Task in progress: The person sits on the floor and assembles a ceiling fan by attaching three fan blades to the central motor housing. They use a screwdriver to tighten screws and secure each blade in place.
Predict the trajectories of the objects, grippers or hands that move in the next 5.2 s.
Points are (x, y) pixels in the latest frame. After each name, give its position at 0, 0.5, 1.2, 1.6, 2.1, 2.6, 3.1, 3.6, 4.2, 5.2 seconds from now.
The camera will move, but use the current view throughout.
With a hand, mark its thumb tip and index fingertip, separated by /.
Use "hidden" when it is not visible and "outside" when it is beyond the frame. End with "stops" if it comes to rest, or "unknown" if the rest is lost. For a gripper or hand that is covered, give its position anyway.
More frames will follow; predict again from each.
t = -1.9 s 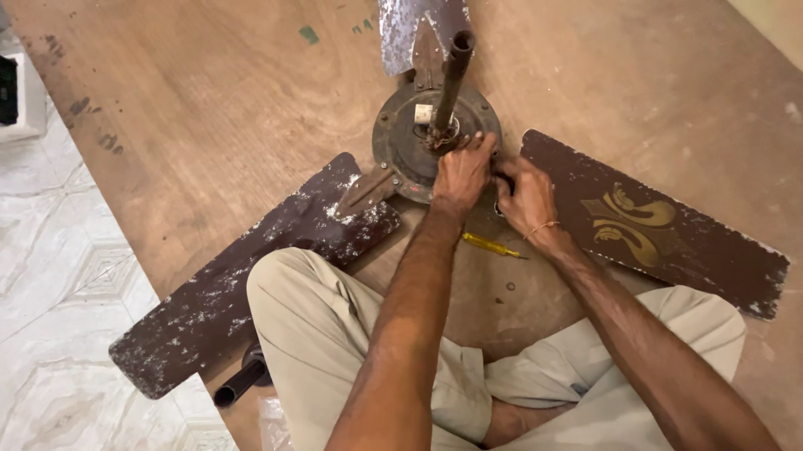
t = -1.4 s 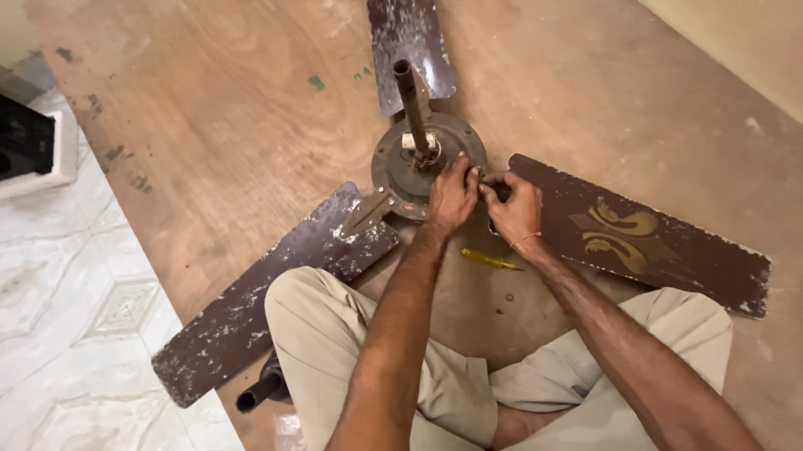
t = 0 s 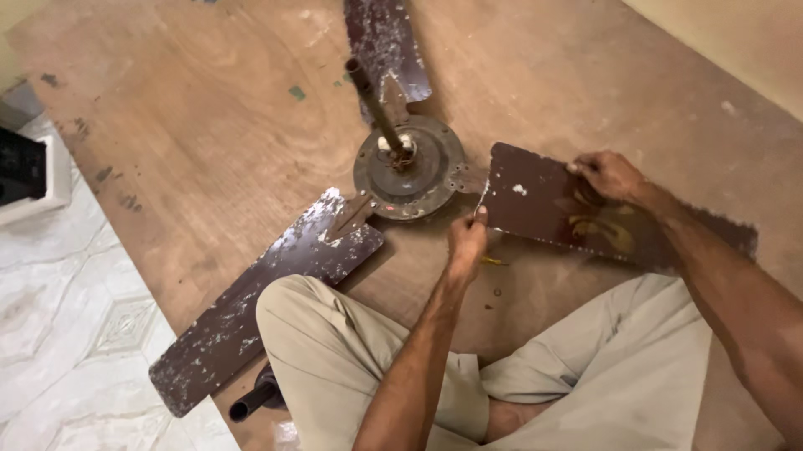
brown fan blade with gold motif: (615, 215) (692, 44) (682, 144) (672, 185) (659, 186) (645, 211) (647, 186) (620, 194) (607, 202) (615, 208)
ceiling fan motor with downrod and two attached blades: (408, 167) (408, 167) (408, 167) (408, 167) (408, 167) (408, 167) (408, 167) (408, 167) (408, 167) (411, 150)
left hand: (484, 206)/(489, 216) (470, 56)/(465, 72) (443, 191)/(471, 183) (448, 203)/(445, 186) (406, 212)/(442, 199) (407, 211)/(443, 198) (443, 195)/(430, 192) (472, 171)/(465, 190) (473, 171)/(462, 192) (421, 122)/(412, 125)
right hand: (571, 166)/(571, 166) (686, 9)/outside (596, 261)/(616, 195) (662, 177)/(680, 133) (644, 251)/(652, 255) (640, 273)/(638, 272) (675, 164)/(683, 152) (579, 194)/(585, 142) (498, 237)/(488, 163) (489, 224)/(483, 167)

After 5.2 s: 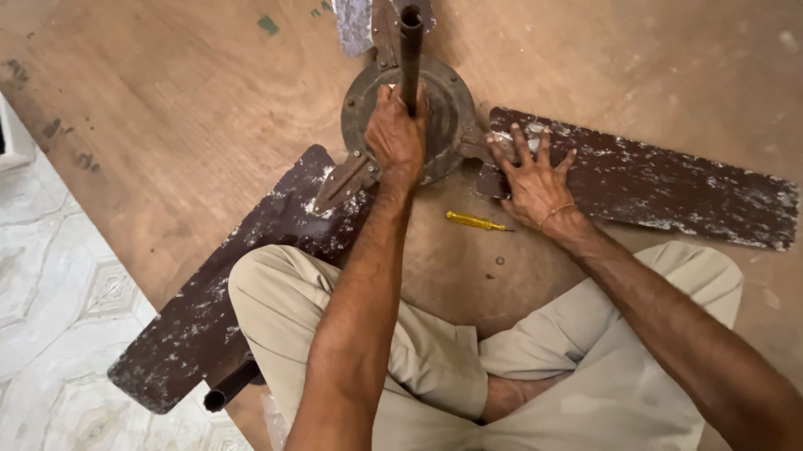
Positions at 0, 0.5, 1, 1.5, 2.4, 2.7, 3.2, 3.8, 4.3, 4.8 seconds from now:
brown fan blade with gold motif: (640, 182) (642, 187) (668, 195) (668, 195) (668, 195) (653, 191) (643, 189) stops
ceiling fan motor with downrod and two attached blades: (409, 119) (410, 122) (419, 127) (426, 130) (425, 127) (424, 126) (418, 121) stops
left hand: (420, 86)/(409, 89) (424, 89)/(408, 94) (434, 104)/(411, 107) (430, 92)/(412, 108) (432, 93)/(413, 104) (434, 103)/(417, 107) (434, 102)/(414, 107) (434, 105)/(415, 105) (463, 144)/(409, 104) (463, 147)/(407, 106)
right hand: (498, 202)/(492, 137) (487, 209)/(496, 134) (463, 143)/(471, 105) (436, 138)/(434, 123) (435, 135)/(429, 122) (497, 140)/(498, 133) (488, 142)/(490, 132) stops

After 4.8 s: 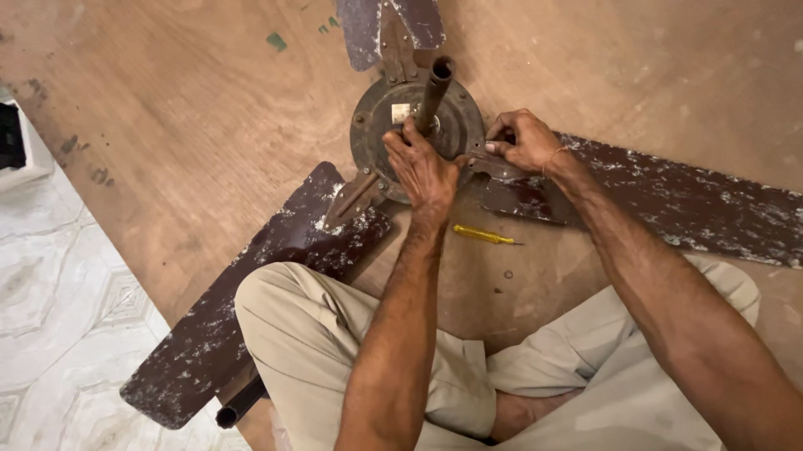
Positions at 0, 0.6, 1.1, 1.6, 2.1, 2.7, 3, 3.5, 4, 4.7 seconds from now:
right hand: (487, 148)/(491, 141) (485, 149)/(485, 131) (483, 148)/(479, 139) (499, 151)/(486, 148) (499, 142)/(502, 144) (475, 146)/(495, 148) (472, 144)/(497, 148) (468, 134)/(490, 145) (480, 137)/(476, 126) (494, 145)/(500, 147)

